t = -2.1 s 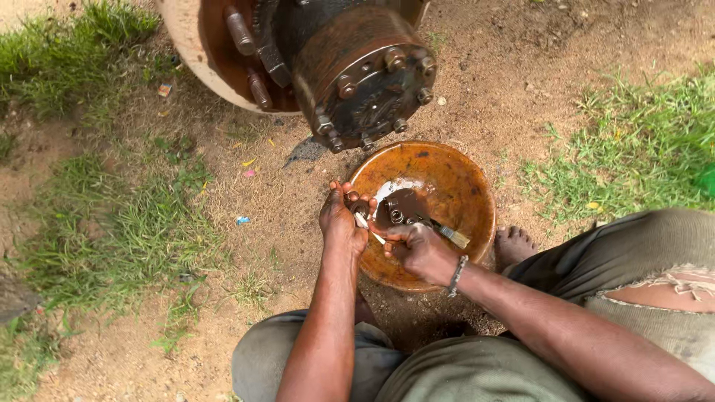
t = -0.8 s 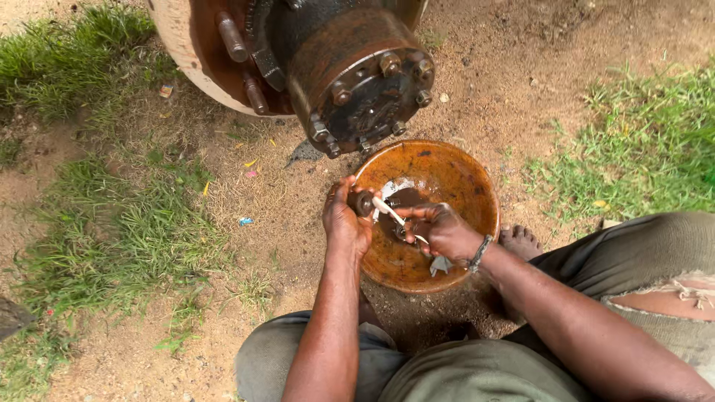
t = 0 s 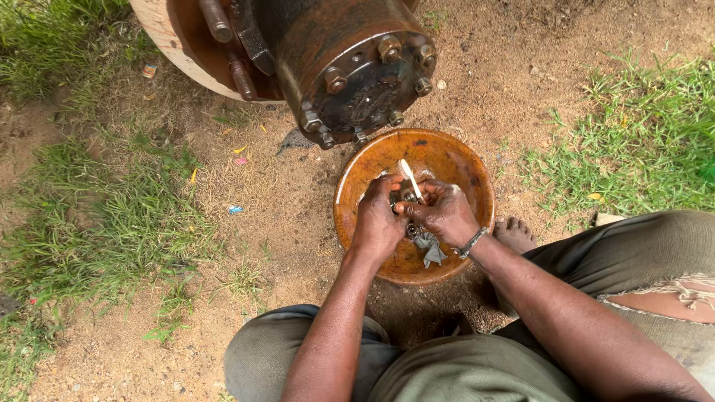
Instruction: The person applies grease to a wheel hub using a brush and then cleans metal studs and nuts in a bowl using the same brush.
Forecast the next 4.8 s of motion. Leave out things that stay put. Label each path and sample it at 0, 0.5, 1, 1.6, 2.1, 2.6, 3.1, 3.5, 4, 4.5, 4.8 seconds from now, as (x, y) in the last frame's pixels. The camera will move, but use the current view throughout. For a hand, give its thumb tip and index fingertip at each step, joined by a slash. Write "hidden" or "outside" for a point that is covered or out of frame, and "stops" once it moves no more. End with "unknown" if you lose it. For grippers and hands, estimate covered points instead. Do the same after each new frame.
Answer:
white toothbrush: (421, 201) (440, 198) (437, 204) (442, 198) (443, 196) (441, 199) (438, 207) (437, 207) (439, 201) (441, 196) (438, 203)
dark metal cap nut: (402, 199) (404, 196) (405, 194) (412, 188) (410, 187) (409, 187) (412, 193) (412, 193) (412, 191) (406, 186) (410, 191)
left hand: (404, 207)/(404, 182) (395, 191)/(384, 174) (417, 204)/(402, 176) (412, 207)/(401, 172) (413, 205)/(402, 172) (411, 204)/(403, 171) (413, 207)/(414, 179) (420, 208)/(414, 176) (419, 207)/(411, 172) stops
right hand: (397, 207)/(398, 196) (417, 202)/(424, 200) (423, 192)/(418, 187) (420, 189)/(416, 183) (422, 194)/(419, 188) (420, 195)/(418, 187) (427, 182)/(424, 202) (430, 184)/(422, 199) (433, 183)/(423, 189) (429, 190)/(414, 176) (426, 182)/(421, 197)

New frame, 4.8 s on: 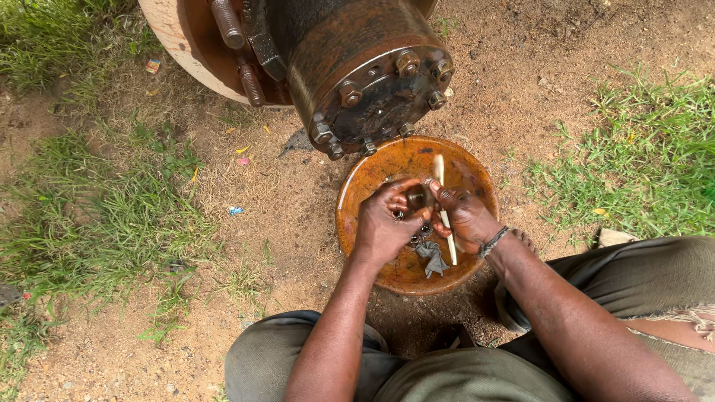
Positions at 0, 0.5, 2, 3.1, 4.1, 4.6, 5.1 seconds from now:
white toothbrush: (444, 210) (446, 207) (411, 198) (409, 211) (417, 189) (413, 194) (418, 191)
dark metal cap nut: (417, 198) (416, 198) (354, 190) (366, 194) (372, 186) (368, 189) (373, 189)
left hand: (426, 211)/(416, 181) (427, 211)/(410, 188) (336, 179)/(349, 178) (351, 180)/(364, 175) (359, 171)/(368, 169) (347, 165)/(369, 172) (354, 172)/(372, 164)
right hand: (433, 188)/(427, 203) (434, 192)/(426, 193) (411, 208)/(400, 199) (411, 226)/(401, 227) (438, 208)/(410, 199) (428, 222)/(404, 206) (422, 212)/(413, 211)

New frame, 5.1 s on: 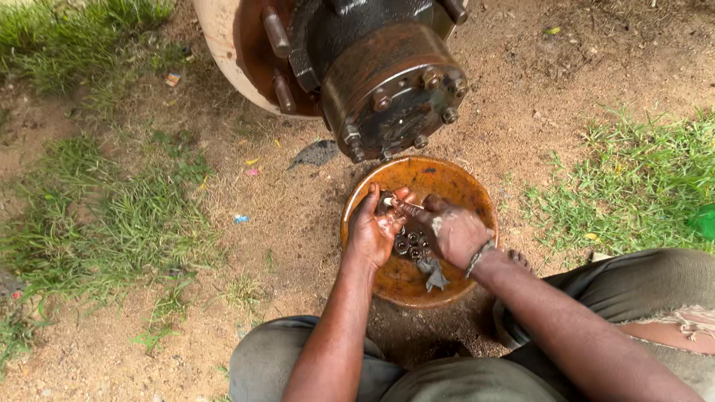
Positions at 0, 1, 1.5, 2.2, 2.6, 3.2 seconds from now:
white toothbrush: (425, 210) (414, 236) (406, 241) (448, 250) (429, 230) (404, 210)
dark metal cap nut: (385, 203) (376, 209) (380, 214) (367, 218) (378, 206) (361, 209)
left hand: (370, 185)/(385, 181) (365, 188)/(382, 197) (368, 195)/(382, 202) (362, 206)/(366, 202) (390, 208)/(381, 197) (349, 194)/(359, 202)
right hand: (427, 229)/(418, 228) (422, 240)/(407, 224) (408, 241)/(388, 229) (451, 247)/(458, 245) (433, 234)/(438, 235) (411, 218)/(391, 196)

